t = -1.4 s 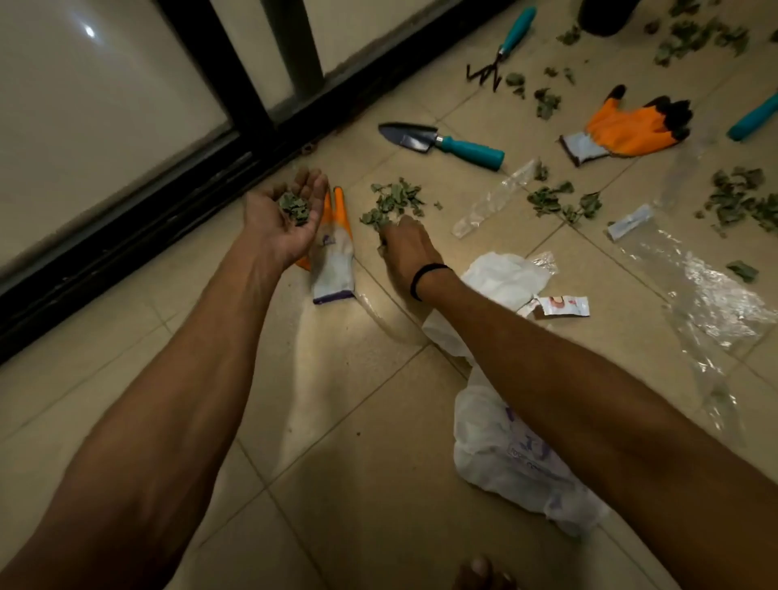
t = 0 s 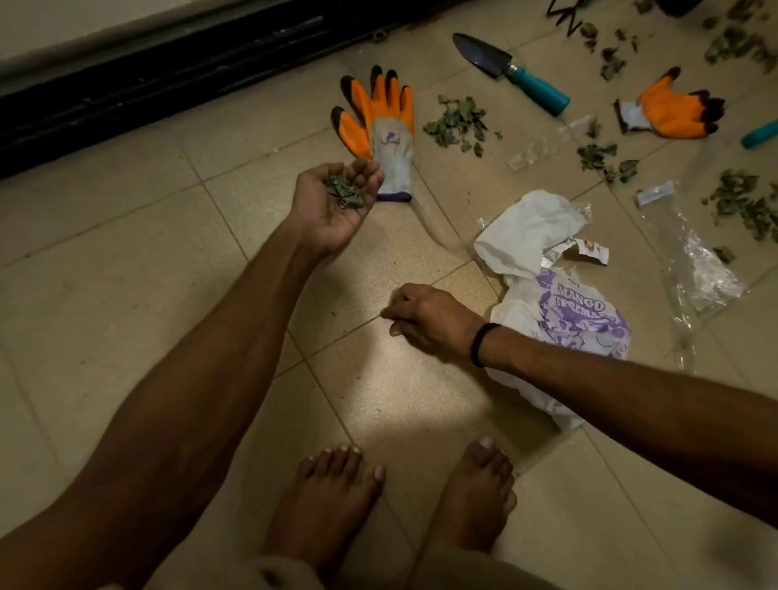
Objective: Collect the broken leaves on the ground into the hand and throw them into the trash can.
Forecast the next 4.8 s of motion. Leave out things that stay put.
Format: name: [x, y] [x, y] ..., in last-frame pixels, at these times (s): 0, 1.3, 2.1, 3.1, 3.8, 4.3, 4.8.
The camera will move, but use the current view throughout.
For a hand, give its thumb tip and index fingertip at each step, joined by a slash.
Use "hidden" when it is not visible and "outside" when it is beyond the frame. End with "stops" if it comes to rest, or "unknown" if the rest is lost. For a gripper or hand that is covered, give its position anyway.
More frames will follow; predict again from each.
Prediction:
handful of broken green leaves: [345, 191] [393, 210] [370, 198] [423, 94] [421, 109] [418, 106] [414, 103]
left hand: [351, 170]/[365, 170] [395, 190]/[419, 184] [371, 182]/[396, 172] [424, 77]/[452, 59] [422, 96]/[445, 83] [362, 101]/[368, 83] [403, 95]/[422, 82]
right hand: [393, 328]/[384, 315] [394, 306]/[396, 305] [345, 309]/[351, 300] [485, 147]/[496, 129] [472, 144]/[466, 147] [424, 77]/[418, 93] [485, 93]/[484, 85]

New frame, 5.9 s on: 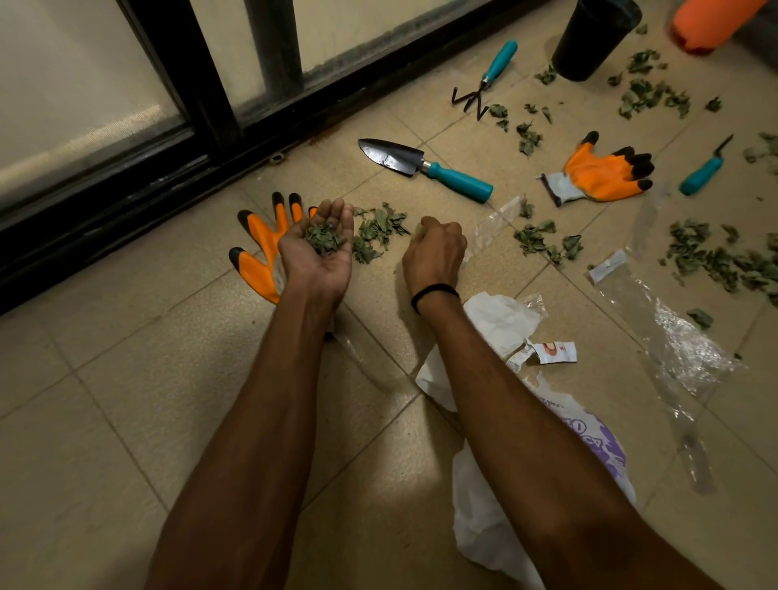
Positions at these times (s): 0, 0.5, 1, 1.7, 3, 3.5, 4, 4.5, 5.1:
handful of broken green leaves: [323, 237] [327, 233] [337, 228] [300, 223] [291, 230] [285, 227] [287, 228] [290, 230] [305, 236]
small pile of broken green leaves: [378, 229] [378, 229] [378, 229] [378, 229] [362, 237] [396, 220] [380, 207] [409, 209] hidden
left hand: [316, 221]/[336, 206] [319, 214]/[341, 201] [321, 206]/[350, 193] [285, 202]/[312, 180] [272, 210]/[301, 190] [271, 208]/[294, 186] [268, 208]/[296, 186] [274, 211]/[298, 191] [290, 216]/[312, 198]
right hand: [429, 241]/[423, 227] [401, 227]/[399, 213] [365, 207]/[360, 199] [386, 228]/[375, 217] [342, 232]/[368, 225] [413, 178]/[396, 200] [381, 206]/[377, 199] [419, 199]/[413, 186] [403, 208]/[397, 220]

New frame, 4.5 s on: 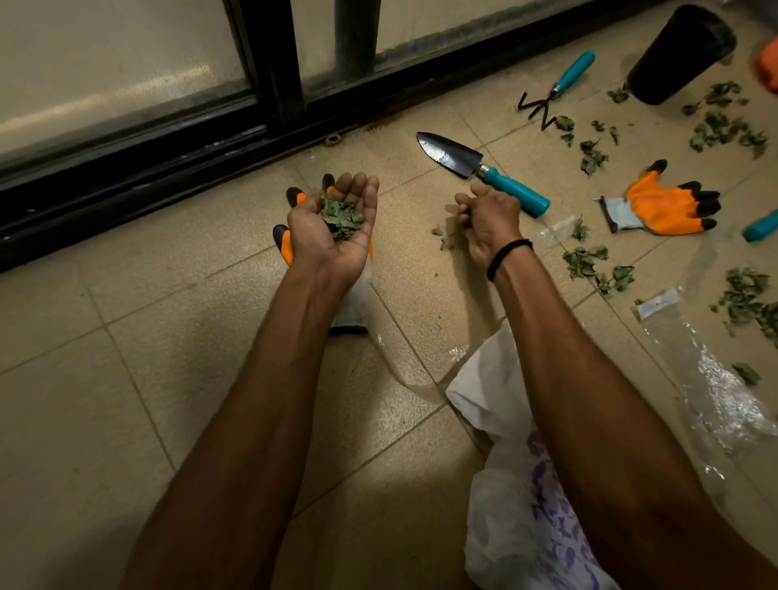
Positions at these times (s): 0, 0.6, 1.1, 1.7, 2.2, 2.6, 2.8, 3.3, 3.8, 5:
handful of broken green leaves: [342, 217] [356, 225] [352, 225] [350, 226] [337, 217] [317, 220] [282, 221] outside hidden hidden
small pile of broken green leaves: [464, 213] hidden hidden hidden hidden [442, 229] [421, 206] outside hidden hidden
left hand: [328, 194]/[358, 177] [343, 202]/[371, 187] [339, 203]/[367, 186] [339, 203]/[367, 186] [320, 196]/[353, 176] [301, 198]/[330, 177] [266, 200]/[292, 177] outside unknown
right hand: [474, 204]/[471, 189] [456, 210]/[447, 222] [451, 226]/[450, 223] [449, 224]/[439, 218] [440, 217]/[426, 216] [436, 219]/[430, 204] [410, 198]/[402, 172] outside unknown

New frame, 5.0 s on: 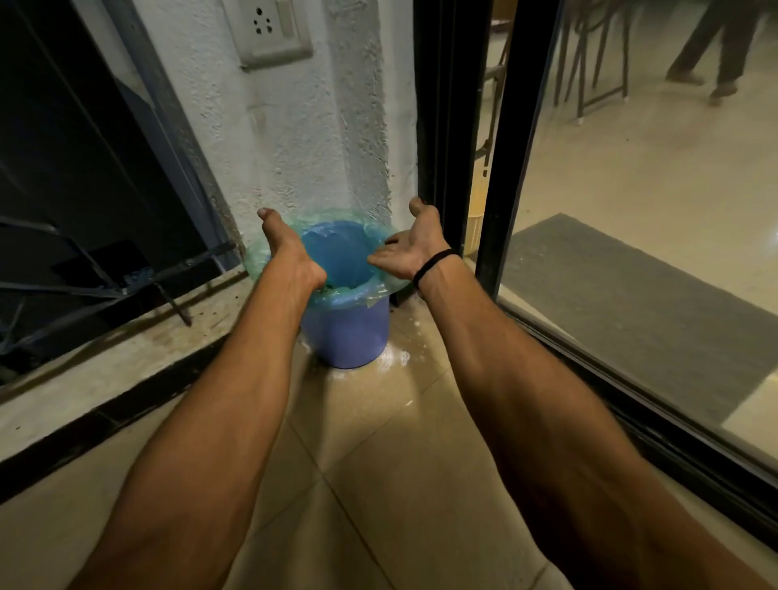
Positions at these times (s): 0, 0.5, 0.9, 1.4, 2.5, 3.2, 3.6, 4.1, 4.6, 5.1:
left hand: [264, 203]/[315, 229] [363, 236]/[379, 235] [581, 282]/[609, 297] unknown
right hand: [406, 201]/[376, 240] [444, 257]/[435, 255] [645, 341]/[639, 340] unknown

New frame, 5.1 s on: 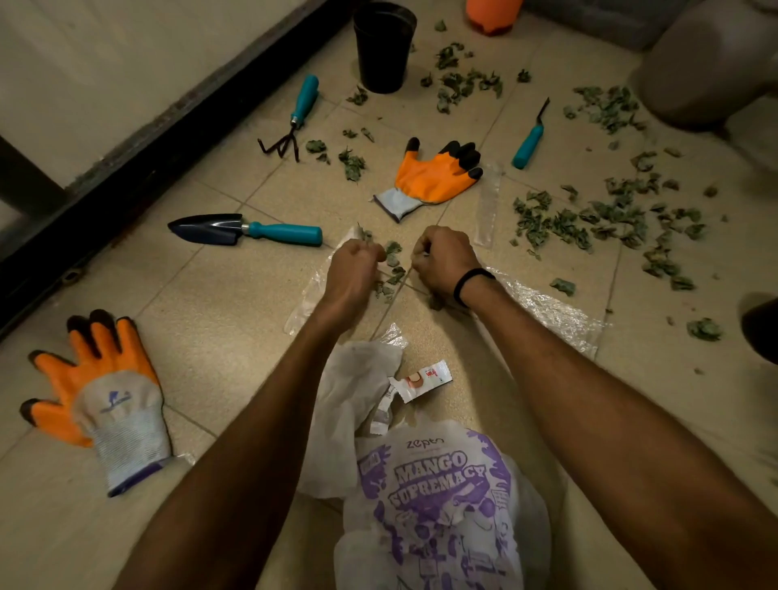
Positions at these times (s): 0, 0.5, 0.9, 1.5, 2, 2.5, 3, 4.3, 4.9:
cluster of green leaf pieces: [391, 268] [390, 256] [383, 273] [386, 260] [384, 253] hidden hidden hidden [323, 294]
left hand: [387, 255]/[383, 252] [389, 262]/[389, 265] [350, 239]/[359, 266] [391, 287]/[381, 281] [323, 254]/[339, 261] [343, 243]/[347, 251] [376, 240]/[365, 233] [361, 300]/[351, 298] [318, 271]/[334, 269]
right hand: [422, 252]/[420, 255] [414, 297]/[438, 287] [445, 240]/[433, 236] [441, 232]/[427, 237] [392, 245]/[408, 241] [411, 238]/[418, 234] [415, 243]/[404, 248] [394, 287]/[385, 285] [400, 279]/[397, 277]

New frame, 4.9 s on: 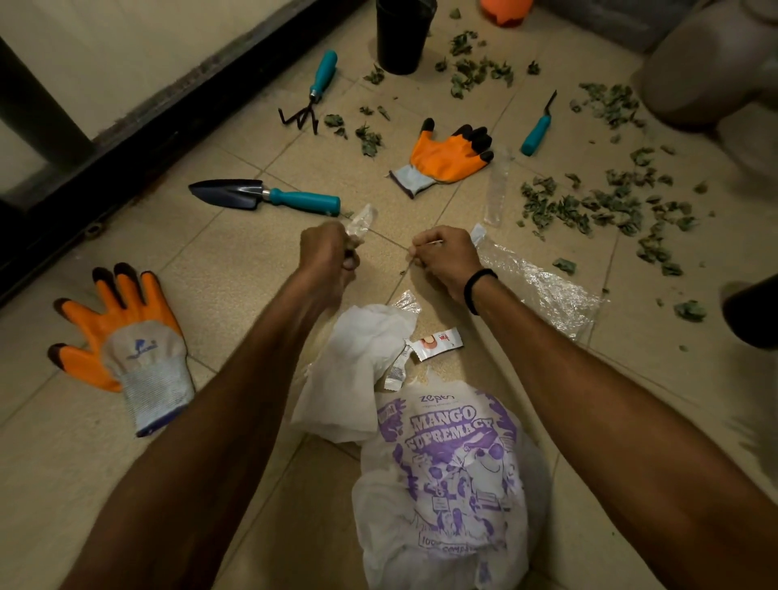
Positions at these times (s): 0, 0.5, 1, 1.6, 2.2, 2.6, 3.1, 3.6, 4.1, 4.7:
cluster of green leaf pieces: [350, 252] [307, 243] [296, 244] hidden hidden hidden hidden hidden hidden hidden
left hand: [339, 236]/[354, 235] [311, 214]/[308, 220] [294, 200]/[308, 218] [347, 203]/[347, 201] [341, 209]/[339, 220] [360, 209]/[358, 210] [353, 214]/[354, 220] [362, 217]/[362, 223] [368, 217]/[370, 227] [325, 207]/[331, 219]
right hand: [416, 249]/[412, 246] [407, 261]/[405, 265] [357, 242]/[360, 241] [396, 221]/[390, 225] [449, 218]/[444, 214] [461, 225]/[458, 225] [466, 241]/[467, 238] [464, 257]/[469, 249] [455, 247]/[449, 243] [436, 238]/[434, 223]

